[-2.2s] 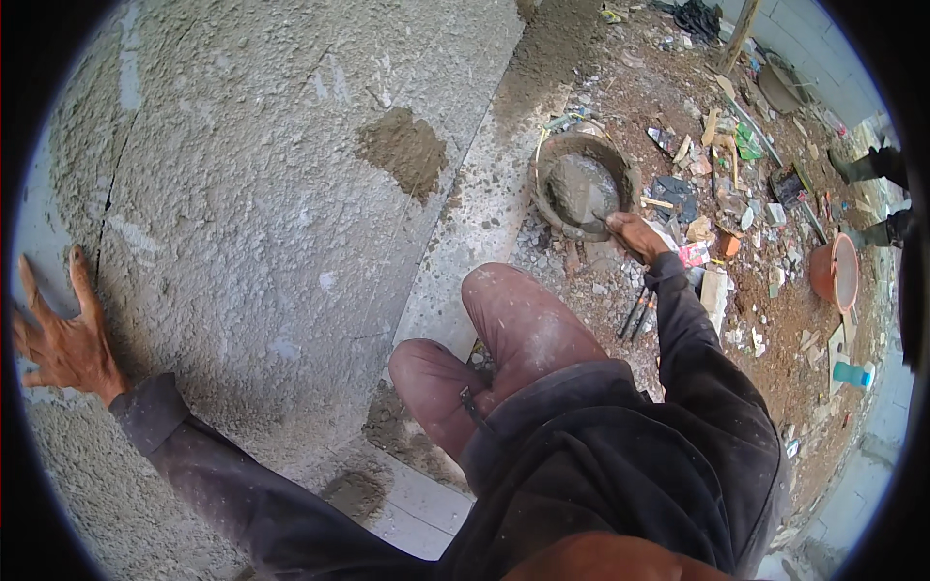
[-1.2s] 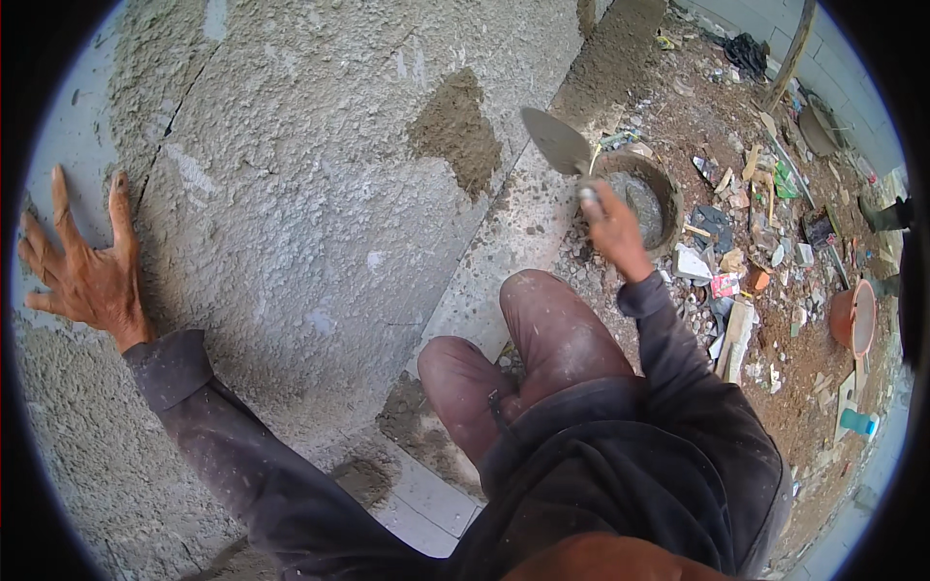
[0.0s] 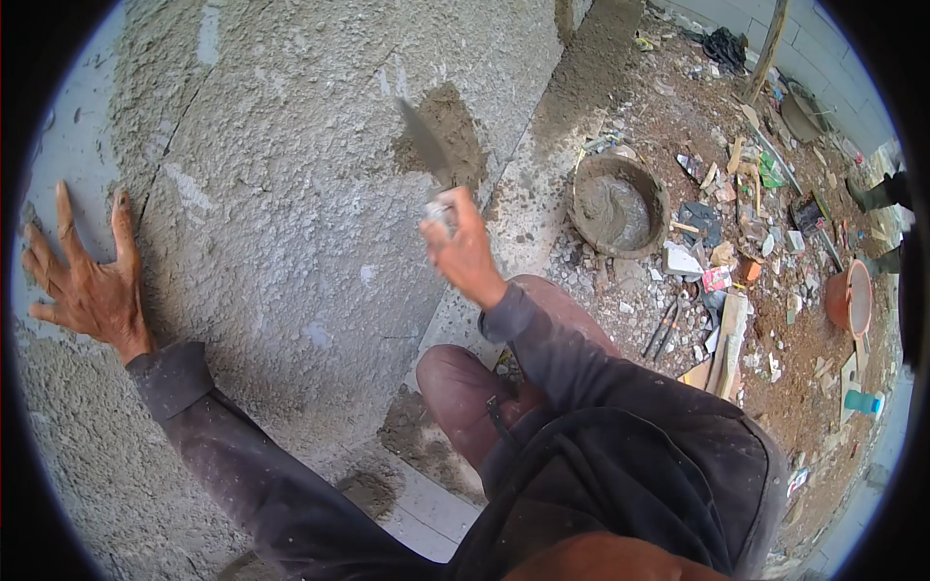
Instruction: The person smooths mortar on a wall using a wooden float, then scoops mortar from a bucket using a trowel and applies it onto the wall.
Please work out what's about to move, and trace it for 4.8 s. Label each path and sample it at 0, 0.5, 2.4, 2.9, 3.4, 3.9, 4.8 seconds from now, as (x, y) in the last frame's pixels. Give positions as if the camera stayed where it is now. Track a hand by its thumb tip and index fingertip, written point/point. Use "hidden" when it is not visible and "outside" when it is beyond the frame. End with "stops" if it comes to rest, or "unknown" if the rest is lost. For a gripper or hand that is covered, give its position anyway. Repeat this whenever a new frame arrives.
metal mason's trowel: (434, 163) (611, 212) (603, 205) (597, 151) (611, 183) (620, 214) (422, 212)
left hand: (128, 192)/(70, 176) (97, 198)/(57, 190) (114, 193)/(65, 176) (119, 188)/(60, 178) (123, 191)/(65, 174) (124, 182)/(63, 167) (131, 187)/(75, 172)
right hand: (441, 218)/(449, 198) (629, 222)/(633, 222) (620, 225)/(613, 229) (554, 149)/(571, 142) (630, 205)/(632, 200) (641, 231)/(637, 242) (448, 266)/(447, 238)

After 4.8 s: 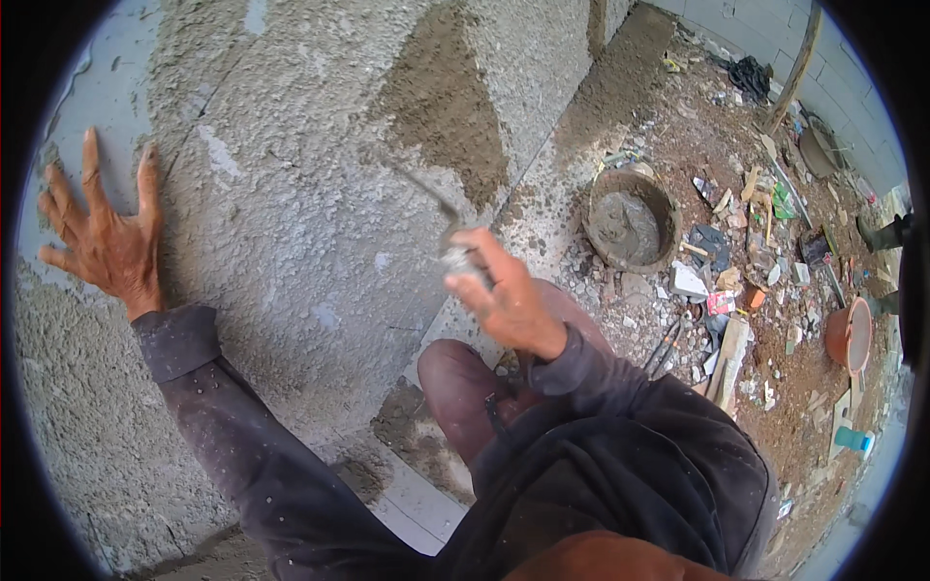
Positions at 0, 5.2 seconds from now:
metal mason's trowel: (442, 208) (629, 208)
right hand: (463, 263)/(464, 235) (640, 228)/(636, 237)

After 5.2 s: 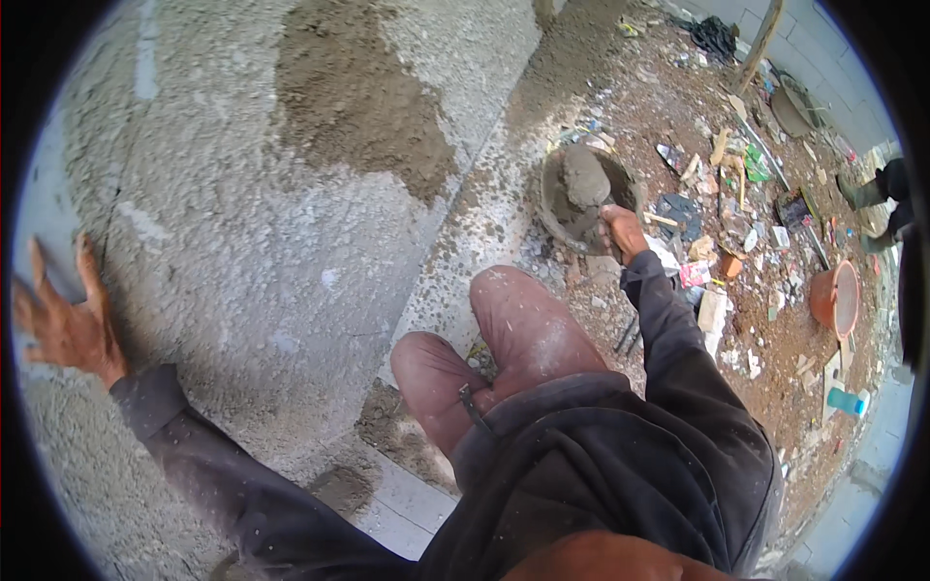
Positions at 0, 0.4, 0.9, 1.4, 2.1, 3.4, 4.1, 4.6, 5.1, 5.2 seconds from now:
metal mason's trowel: (591, 189) (759, 79) (355, 193) (603, 203) (816, 64) (566, 168) (312, 56) (566, 117) (587, 141) (561, 158)
mortar bucket with yellow handle: (589, 199) (589, 199) (589, 199) (589, 199) (589, 199) (589, 199) (589, 199) (582, 203) (597, 194) (577, 231)
right hand: (604, 210)/(601, 219) (707, 123)/(714, 101) (369, 267)/(371, 236) (604, 228)/(608, 229) (721, 85)/(742, 62) (581, 197)/(574, 201) (357, 125)/(355, 99) (585, 150)/(595, 140) (581, 193)/(587, 180) (570, 206)/(579, 201)

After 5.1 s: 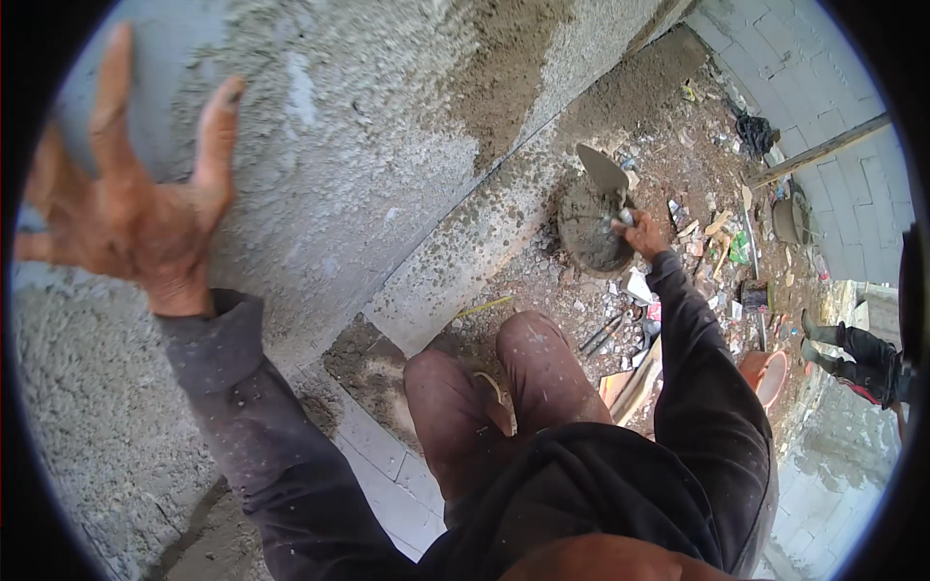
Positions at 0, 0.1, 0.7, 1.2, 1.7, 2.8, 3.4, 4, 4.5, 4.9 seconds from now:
metal mason's trowel: (610, 182) (588, 189) (805, 295) (802, 508) (630, 422) (679, 444) (611, 499) (611, 497) hidden hidden
mortar bucket with yellow handle: (599, 224) (576, 248) (587, 429) (575, 550) (545, 463) (637, 508) (652, 489) (631, 474) (507, 481) (433, 506)
right hand: (591, 220)/(595, 210) (583, 229)/(587, 225) (739, 444)/(704, 428) outside (666, 457)/(677, 439) (674, 486)/(683, 463) (637, 527)/(635, 504) (647, 524)/(634, 525) unknown

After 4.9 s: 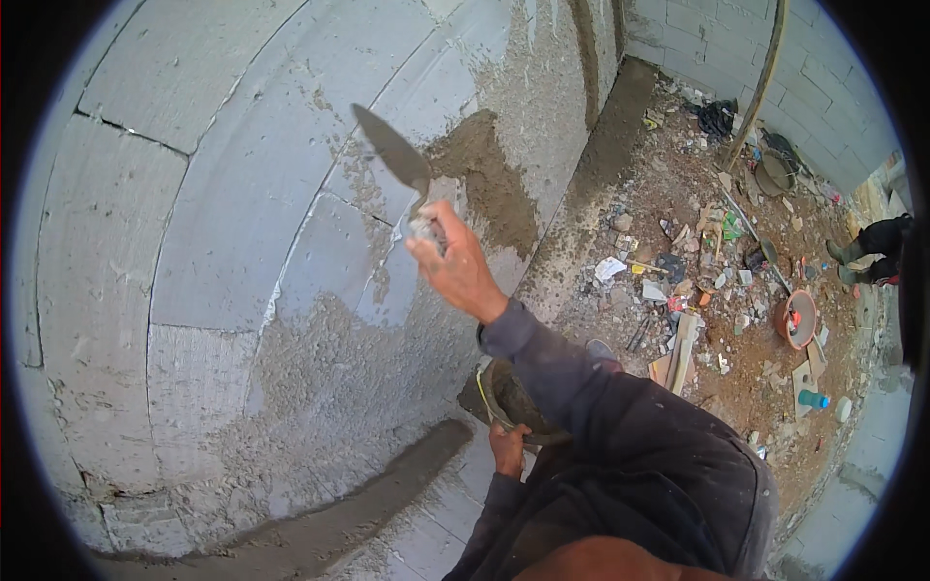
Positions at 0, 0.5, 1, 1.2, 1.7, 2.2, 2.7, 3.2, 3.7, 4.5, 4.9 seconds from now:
metal mason's trowel: (407, 167) (583, 369) (597, 305) (665, 222) (488, 314) (568, 386) (661, 200) (423, 261) (564, 383) (646, 157) (437, 287)
mortar bucket with yellow handle: (523, 397) (561, 375) (557, 382) (545, 390) (542, 380) (558, 366) (546, 382) (536, 382) (567, 364) (535, 382) (544, 377)
left hand: (528, 424)/(521, 416) (540, 411)/(531, 388) (538, 418)/(535, 402) (529, 424)/(524, 418) (530, 417)/(524, 399) (539, 402)/(532, 377) (530, 416)/(523, 404) (528, 417)/(522, 395) (551, 403)/(546, 378) (529, 417)/(522, 401) (534, 419)/(525, 397)
right hand: (433, 233)/(443, 214) (603, 384)/(607, 374) (616, 347)/(605, 344) (613, 263)/(622, 253) (543, 352)/(537, 334) (594, 399)/(592, 397) (619, 268)/(629, 246) (472, 346)/(470, 311) (581, 404)/(585, 402) (565, 175)/(603, 165) (497, 374)/(488, 336)

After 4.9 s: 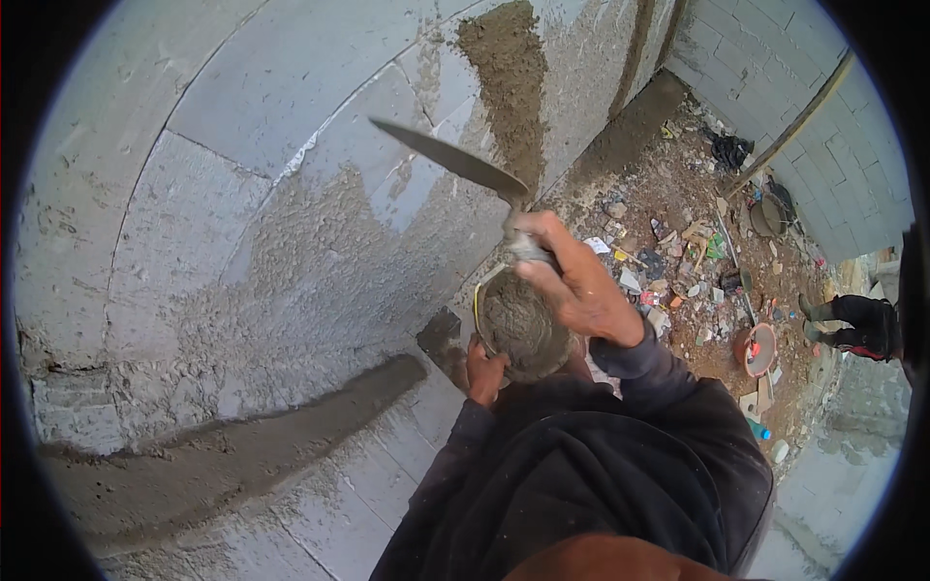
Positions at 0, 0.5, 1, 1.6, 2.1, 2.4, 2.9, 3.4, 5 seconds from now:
metal mason's trowel: (484, 174) (554, 333) (603, 185) (374, 177) (541, 323) (567, 306) (561, 338) (558, 314) (574, 206)
mortar bucket with yellow handle: (523, 321) (547, 316) (517, 319) (519, 316) (556, 317) (572, 316) (567, 319) (570, 316) (510, 308)
left hand: (507, 361)/(501, 338) (525, 348)/(518, 323) (497, 352)/(492, 336) (500, 355)/(497, 334) (525, 351)/(522, 322) (540, 350)/(541, 319) (537, 351)/(540, 325) (535, 353)/(537, 322) (496, 344)/(481, 318)
right hand: (523, 272)/(521, 232) (558, 354)/(561, 357) (602, 260)/(590, 252) (417, 271)/(413, 227) (567, 342)/(562, 328) (581, 325)/(580, 314) (582, 349)/(580, 342) (574, 336)/(568, 320) (592, 288)/(579, 270)

